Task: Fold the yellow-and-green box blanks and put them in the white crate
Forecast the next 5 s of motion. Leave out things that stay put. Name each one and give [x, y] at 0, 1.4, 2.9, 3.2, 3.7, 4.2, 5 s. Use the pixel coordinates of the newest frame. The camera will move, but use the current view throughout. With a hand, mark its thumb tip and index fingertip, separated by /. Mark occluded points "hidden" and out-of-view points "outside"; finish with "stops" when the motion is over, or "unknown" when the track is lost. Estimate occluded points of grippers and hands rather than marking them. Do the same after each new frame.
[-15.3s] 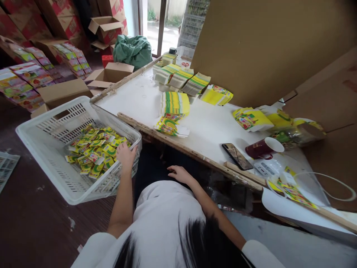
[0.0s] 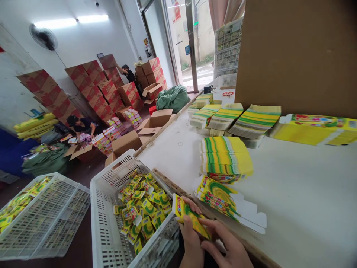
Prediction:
yellow-and-green box blank: [190, 217] [222, 221] [201, 226] [186, 218] [164, 206] [159, 198] hidden
yellow-and-green box blank: [226, 201] [226, 201] [226, 201] [226, 201] [218, 199] [215, 195] [184, 208]
left hand: [184, 215]/[195, 209] [231, 250]/[212, 209] [207, 227]/[198, 209] [181, 208]/[185, 205] [154, 199]/[162, 196] [158, 196]/[156, 193] [180, 215]/[191, 204]
right hand: [204, 236]/[199, 221] [226, 223]/[216, 218] [223, 230]/[217, 210] [209, 239]/[199, 223] [218, 216]/[222, 196] [233, 209]/[233, 201] [202, 233]/[205, 221]

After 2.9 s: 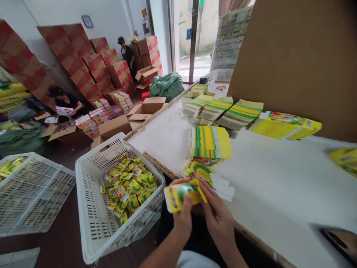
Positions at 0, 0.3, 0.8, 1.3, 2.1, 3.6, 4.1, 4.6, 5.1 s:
yellow-and-green box blank: [185, 195] [173, 189] [153, 182] [148, 175] hidden hidden hidden hidden hidden
yellow-and-green box blank: [204, 176] [204, 176] [202, 174] [199, 173] [173, 181] [210, 195] [202, 192] [193, 189] [187, 188]
left hand: [190, 195]/[183, 183] [169, 182]/[173, 180] [144, 176]/[152, 174] [148, 174]/[145, 172] [169, 186]/[178, 179] [208, 212]/[207, 191] [206, 202]/[183, 174] [162, 185]/[174, 173] [171, 176]/[170, 173]
right hand: [202, 198]/[199, 184] [190, 205]/[183, 194] [199, 188]/[204, 174] [211, 184]/[211, 178] [184, 201]/[188, 192] [208, 193]/[198, 179] [213, 194]/[212, 177] [199, 199]/[196, 186] [190, 203]/[197, 183]

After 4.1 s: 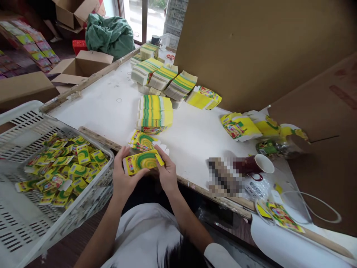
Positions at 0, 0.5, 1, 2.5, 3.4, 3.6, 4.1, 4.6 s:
yellow-and-green box blank: [143, 162] [133, 162] [129, 162] hidden hidden hidden hidden hidden
yellow-and-green box blank: [146, 142] [146, 142] [146, 142] [126, 165] [135, 159] [139, 155] [148, 162] [152, 165]
left hand: [148, 168]/[127, 148] [97, 167]/[115, 150] [113, 154]/[113, 151] [121, 165]/[126, 154] [132, 156]/[130, 155] [125, 161]/[109, 152] [143, 171]/[140, 156] [146, 176]/[150, 161]
right hand: [154, 160]/[154, 146] [142, 168]/[140, 157] [134, 174]/[142, 154] [130, 174]/[143, 166] [143, 164]/[142, 162] [149, 160]/[145, 159] [152, 164]/[163, 145] [149, 164]/[146, 148]

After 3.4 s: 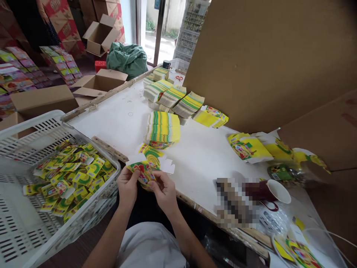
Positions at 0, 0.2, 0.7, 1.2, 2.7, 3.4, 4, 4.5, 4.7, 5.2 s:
yellow-and-green box blank: [143, 172] [147, 169] [155, 177] [159, 181] [132, 184] [129, 185] [79, 172] hidden hidden hidden
yellow-and-green box blank: [155, 157] [155, 157] [155, 157] [155, 157] [155, 157] [155, 157] [152, 157] [144, 164] [121, 178] [133, 171]
left hand: [140, 169]/[138, 168] [134, 174]/[121, 163] [149, 186]/[148, 169] [152, 191]/[157, 176] [107, 176]/[119, 172] [106, 175]/[119, 173] [47, 180]/[82, 158] [120, 178]/[122, 158] [116, 181]/[132, 170] [136, 170]/[132, 168]
right hand: [150, 178]/[149, 176] [156, 175]/[153, 173] [160, 179]/[171, 161] [157, 179]/[154, 162] [146, 193]/[137, 183] [140, 197]/[133, 188] [155, 169]/[159, 158] [150, 178]/[155, 165] [129, 204]/[137, 181] [142, 182]/[144, 181]

